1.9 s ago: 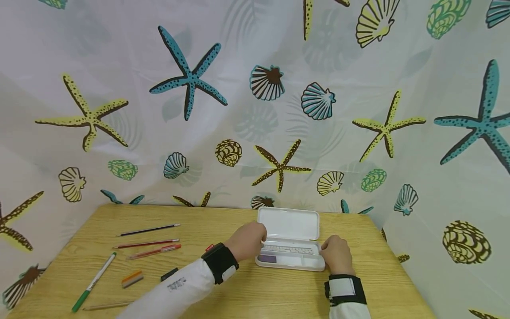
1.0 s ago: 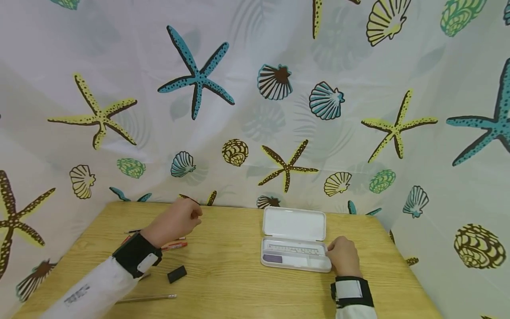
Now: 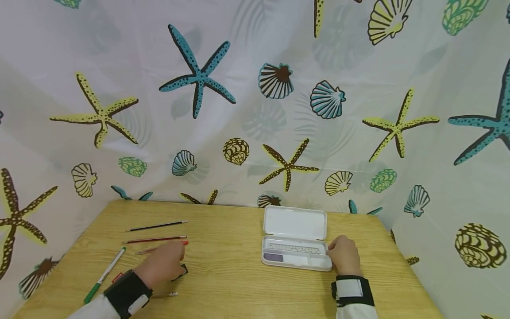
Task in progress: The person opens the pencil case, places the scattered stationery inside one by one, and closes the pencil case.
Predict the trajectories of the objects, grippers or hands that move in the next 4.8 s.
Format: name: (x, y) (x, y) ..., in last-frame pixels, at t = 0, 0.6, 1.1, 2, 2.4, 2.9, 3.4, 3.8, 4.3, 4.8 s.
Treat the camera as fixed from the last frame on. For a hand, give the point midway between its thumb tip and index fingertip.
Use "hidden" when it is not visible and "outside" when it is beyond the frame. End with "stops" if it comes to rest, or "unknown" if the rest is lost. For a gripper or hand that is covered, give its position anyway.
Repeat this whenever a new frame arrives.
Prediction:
black eraser: (180, 272) (183, 268) (183, 268) (205, 248) (235, 239) (275, 243) (297, 249) (297, 255) (298, 257) (297, 260)
left hand: (187, 263) (189, 266) (189, 265) (209, 246) (236, 237) (273, 241) (295, 247) (295, 251) stops

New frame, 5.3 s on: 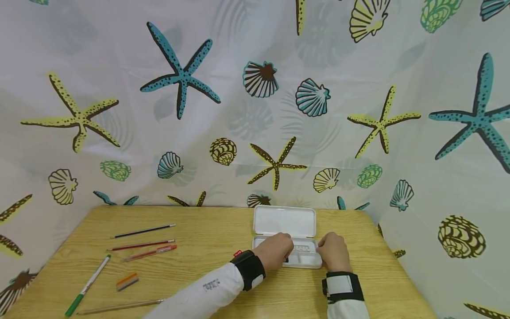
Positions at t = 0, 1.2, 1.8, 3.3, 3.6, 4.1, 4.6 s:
dark blue pencil: (143, 230) (143, 230) (143, 230) (143, 230) (151, 229) (154, 235) (159, 231)
left hand: (285, 253) (286, 252) (259, 238) (161, 221) (161, 225) (160, 231) (165, 227)

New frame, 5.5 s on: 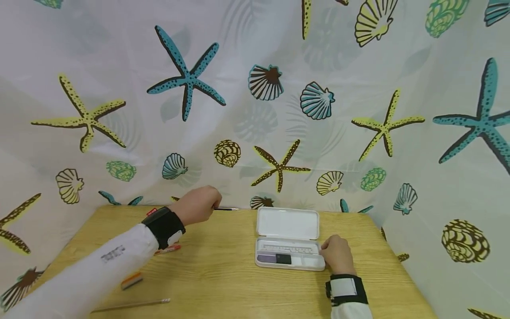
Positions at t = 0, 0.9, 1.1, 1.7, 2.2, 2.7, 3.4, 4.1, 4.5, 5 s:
dark blue pencil: (217, 209) (267, 182) (278, 191) (286, 226) (289, 245) (292, 249) (295, 249) (298, 251) (289, 251) (289, 251)
left hand: (217, 205) (262, 175) (272, 185) (283, 223) (286, 240) (290, 243) (295, 244) (297, 245) (290, 239) (277, 226)

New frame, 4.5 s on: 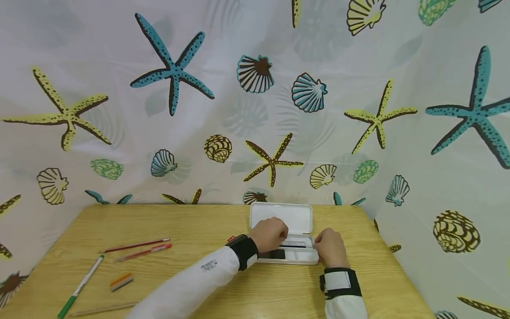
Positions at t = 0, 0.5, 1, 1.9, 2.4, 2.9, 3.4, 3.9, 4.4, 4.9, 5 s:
red pencil: (135, 245) (135, 245) (135, 245) (135, 245) (146, 244) (145, 241) (146, 240) (163, 227) (202, 222) (241, 221) (249, 222)
left hand: (284, 234) (270, 222) (225, 209) (163, 227) (153, 240) (153, 239) (154, 237) (172, 225) (210, 221) (245, 220) (252, 221)

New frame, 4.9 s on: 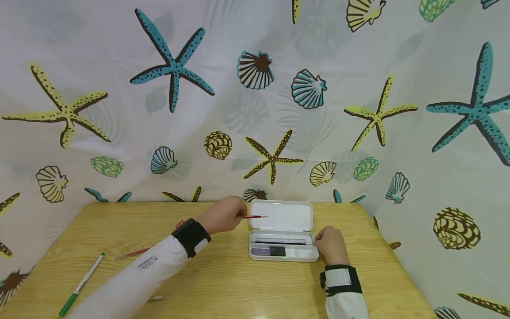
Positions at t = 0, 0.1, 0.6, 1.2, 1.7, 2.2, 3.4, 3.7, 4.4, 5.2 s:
red pencil: (242, 217) (250, 218) (277, 229) (289, 238) (288, 241) (287, 240) (282, 240) stops
red pen with clear barrel: (139, 253) (139, 253) (139, 253) (139, 253) (139, 253) (139, 253) (139, 253) (139, 253) (139, 253) (151, 246)
left hand: (246, 216) (253, 217) (277, 225) (289, 232) (286, 238) (285, 235) (268, 214) (255, 217) (200, 216) (159, 244)

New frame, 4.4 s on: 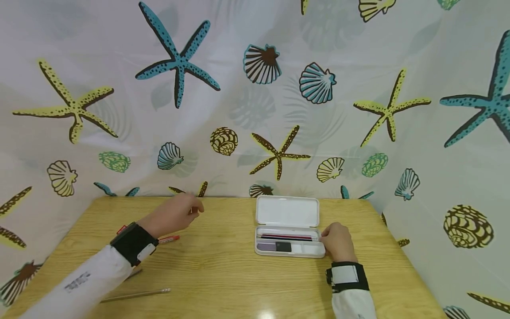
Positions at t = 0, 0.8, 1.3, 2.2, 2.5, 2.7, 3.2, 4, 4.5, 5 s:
red pen with clear barrel: (164, 241) (159, 241) (160, 241) (207, 229) (233, 224) (247, 223) (278, 221) (293, 231) (291, 233) (288, 233)
left hand: (206, 212) (166, 238) (167, 238) (211, 225) (237, 221) (250, 220) (277, 217) (291, 227) stops

